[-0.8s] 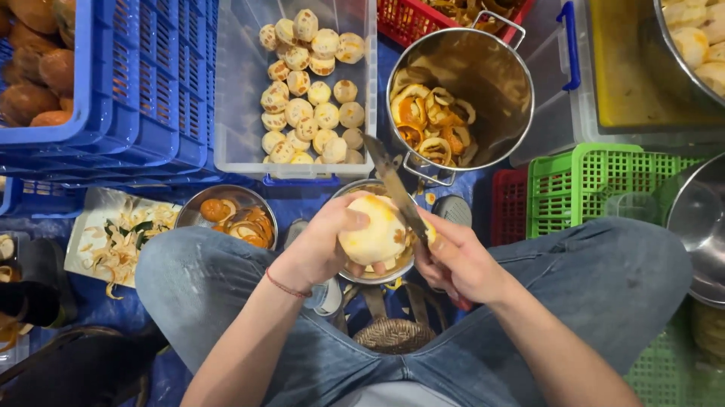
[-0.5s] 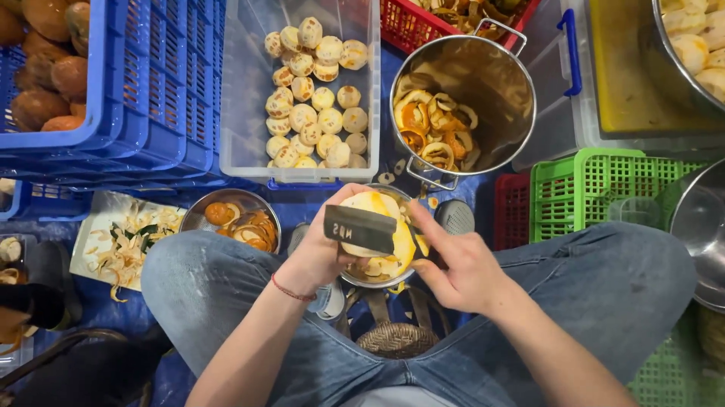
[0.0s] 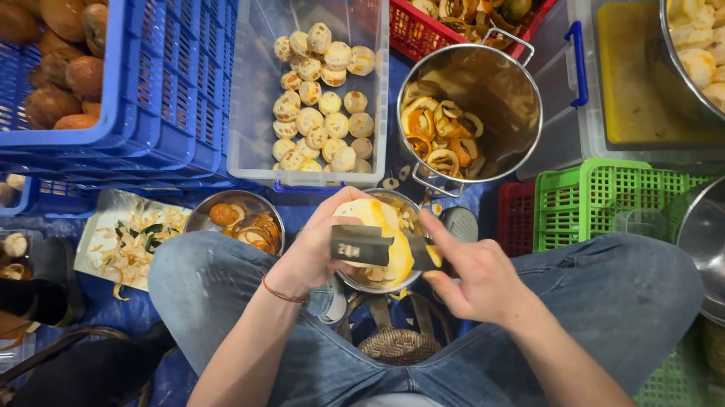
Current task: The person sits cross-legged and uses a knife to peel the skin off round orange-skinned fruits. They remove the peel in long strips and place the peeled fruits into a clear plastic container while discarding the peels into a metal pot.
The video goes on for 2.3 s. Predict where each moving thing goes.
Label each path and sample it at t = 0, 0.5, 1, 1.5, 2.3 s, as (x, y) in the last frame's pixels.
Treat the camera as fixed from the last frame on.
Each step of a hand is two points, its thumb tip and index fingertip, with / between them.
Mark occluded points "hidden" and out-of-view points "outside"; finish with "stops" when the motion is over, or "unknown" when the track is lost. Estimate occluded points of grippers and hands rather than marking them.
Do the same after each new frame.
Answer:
knife with red handle: (408, 250) (398, 251) (451, 221) (459, 242) (405, 241)
pale partly peeled round fruit: (369, 233) (380, 263) (375, 245) (348, 212) (353, 206)
yellow strip of peel: (400, 251) (421, 277) (469, 259) hidden hidden
left hand: (363, 219)/(378, 209) (389, 252)/(397, 233) (376, 235)/(391, 211) (324, 206)/(362, 172) (331, 179)/(357, 181)
right hand: (427, 276)/(423, 212) (423, 277)/(400, 214) (478, 240)/(424, 224) (455, 253)/(461, 219) (416, 262)/(419, 206)

